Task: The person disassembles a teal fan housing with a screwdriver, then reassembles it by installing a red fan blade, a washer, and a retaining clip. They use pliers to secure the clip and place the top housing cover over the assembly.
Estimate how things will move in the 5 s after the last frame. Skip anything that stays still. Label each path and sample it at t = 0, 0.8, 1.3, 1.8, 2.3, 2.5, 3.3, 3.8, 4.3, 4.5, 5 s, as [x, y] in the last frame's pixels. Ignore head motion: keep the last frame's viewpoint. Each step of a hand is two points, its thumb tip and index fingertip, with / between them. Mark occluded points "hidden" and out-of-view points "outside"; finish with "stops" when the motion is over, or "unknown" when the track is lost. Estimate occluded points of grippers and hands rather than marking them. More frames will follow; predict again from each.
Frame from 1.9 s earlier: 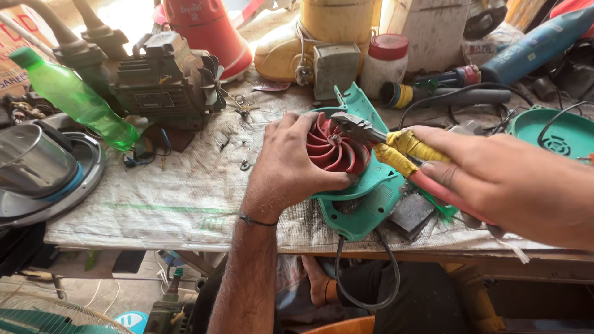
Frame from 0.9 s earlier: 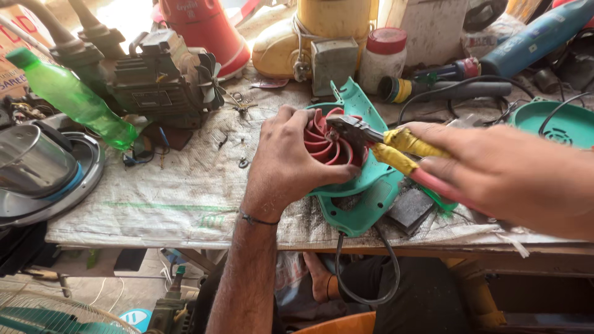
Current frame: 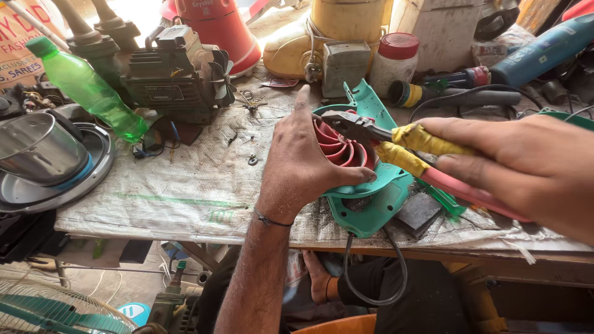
pliers with yellow-taped red handles: [401, 145] [451, 111] [455, 168] [427, 177] stops
left hand: [372, 179]/[311, 94] [362, 180]/[307, 98] [369, 187]/[314, 90] [369, 186]/[317, 96] [318, 135]/[292, 84] [314, 133]/[294, 84] [307, 140]/[291, 80] [290, 148]/[284, 80] [276, 147]/[286, 80] [260, 137]/[287, 78] [251, 162]/[252, 156]
right hand: [453, 165]/[430, 136] [463, 145]/[444, 118] [463, 182]/[464, 148] [442, 164]/[452, 135] [387, 133]/[381, 123] [403, 103]/[391, 105] [355, 116]/[326, 88] [369, 67]/[328, 92] [351, 101]/[344, 99] [415, 67]/[355, 95] [391, 83]/[384, 93]

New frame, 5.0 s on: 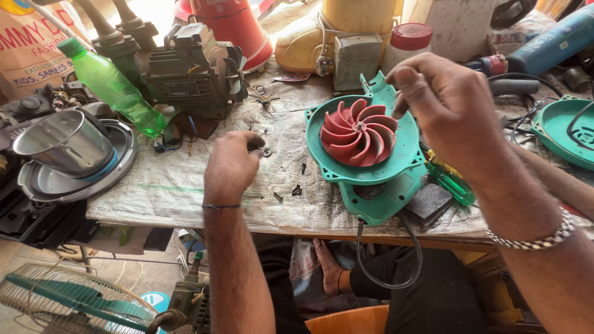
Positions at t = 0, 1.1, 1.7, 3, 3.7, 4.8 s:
flat metal washer: [266, 152] [276, 163] hidden [358, 126] stops
left hand: [265, 154]/[266, 149] [274, 163]/[267, 163] [287, 129]/[282, 129] [342, 120]/[346, 103] [348, 121]/[336, 90] [332, 112]/[335, 113]
right hand: [403, 73]/[396, 83] [407, 105]/[405, 94] [372, 122]/[370, 101] [365, 133]/[353, 115] [357, 128]/[350, 112] [363, 122]/[361, 106]

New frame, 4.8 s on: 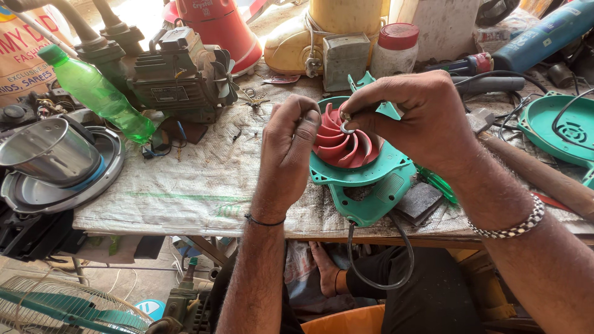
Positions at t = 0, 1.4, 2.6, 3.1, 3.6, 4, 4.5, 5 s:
small metal nut: [344, 116] hidden hidden [350, 128] [344, 129] stops
left hand: [319, 114]/[322, 115] [312, 117]/[297, 95] [362, 160]/[340, 110] [361, 160]/[339, 112] stops
right hand: [350, 123]/[348, 107] [357, 126]/[347, 111] [346, 127]/[334, 119] [348, 131]/[337, 122] [351, 132]/[334, 122] [346, 130]/[334, 123] [349, 133]/[333, 122] [350, 128]/[339, 121]

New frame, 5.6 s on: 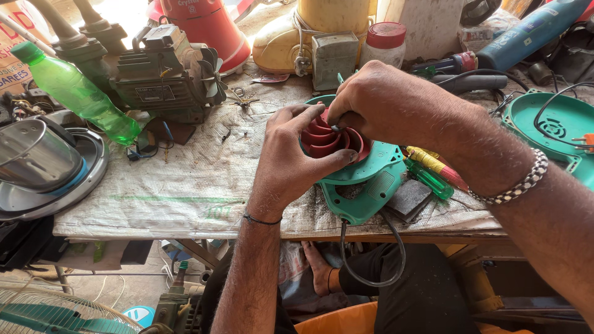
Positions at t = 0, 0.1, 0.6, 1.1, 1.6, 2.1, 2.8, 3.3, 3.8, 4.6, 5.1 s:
left hand: [351, 159]/[324, 109] [352, 159]/[324, 109] [353, 158]/[326, 109] [349, 157]/[321, 107] [354, 160]/[325, 109] [352, 160]/[325, 110] [352, 158]/[322, 108] [349, 159]/[323, 111] [350, 159]/[324, 108] [348, 157]/[323, 108] [343, 153]/[333, 118]
right hand: [338, 129]/[325, 123] [339, 128]/[326, 122] [336, 122]/[344, 117] [336, 124]/[346, 121] [341, 128]/[349, 121] [351, 142]/[344, 125] [334, 127]/[349, 123] [338, 119]/[352, 124] [330, 120]/[344, 121] [346, 137]/[345, 127] [421, 166]/[439, 154]

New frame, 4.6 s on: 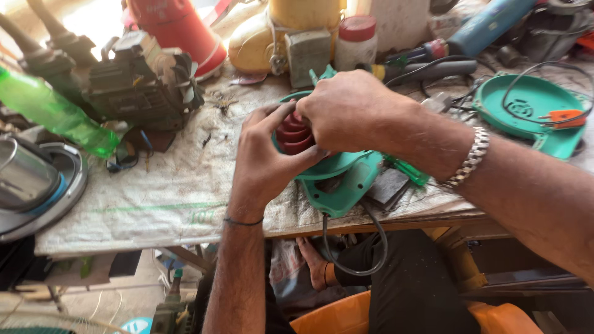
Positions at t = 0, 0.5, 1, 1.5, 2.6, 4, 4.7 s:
pliers with yellow-taped red handles: [400, 147] [402, 145] [417, 90] [381, 113] [369, 116] [366, 103] [360, 124]
left hand: [324, 152]/[297, 105] [319, 148]/[307, 114] [323, 153]/[289, 96] [327, 156]/[277, 82] [330, 160]/[302, 100] [332, 156]/[294, 89] [341, 148]/[295, 115]
right hand: [322, 132]/[321, 122] [400, 155]/[417, 141] [430, 106]/[417, 109] [404, 148]/[396, 123] [420, 133]/[391, 93] [426, 115]/[378, 79] [412, 149]/[393, 104]

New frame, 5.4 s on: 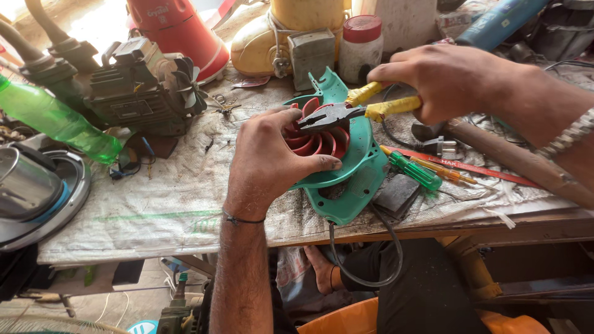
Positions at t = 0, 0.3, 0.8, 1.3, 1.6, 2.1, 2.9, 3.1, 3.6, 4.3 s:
pliers with yellow-taped red handles: [366, 104] [371, 116] [367, 101] [368, 107] [369, 119] [368, 131] [365, 131] [367, 130] [412, 106] [403, 138]
left hand: [337, 166]/[314, 118] [339, 167]/[317, 119] [339, 168]/[312, 124] [342, 164]/[314, 121] [345, 160]/[316, 121] [351, 156]/[315, 125] [348, 151]/[307, 130] [349, 154]/[301, 121] [351, 161]/[283, 98] [341, 198]/[291, 90]
right hand: [426, 112]/[371, 77] [431, 133]/[389, 84] [417, 111]/[366, 73] [426, 114]/[383, 79] [425, 142]/[402, 97] [428, 157]/[419, 119] [429, 160]/[419, 119] [424, 154]/[403, 108] [422, 161]/[432, 144] [388, 133]/[389, 115]

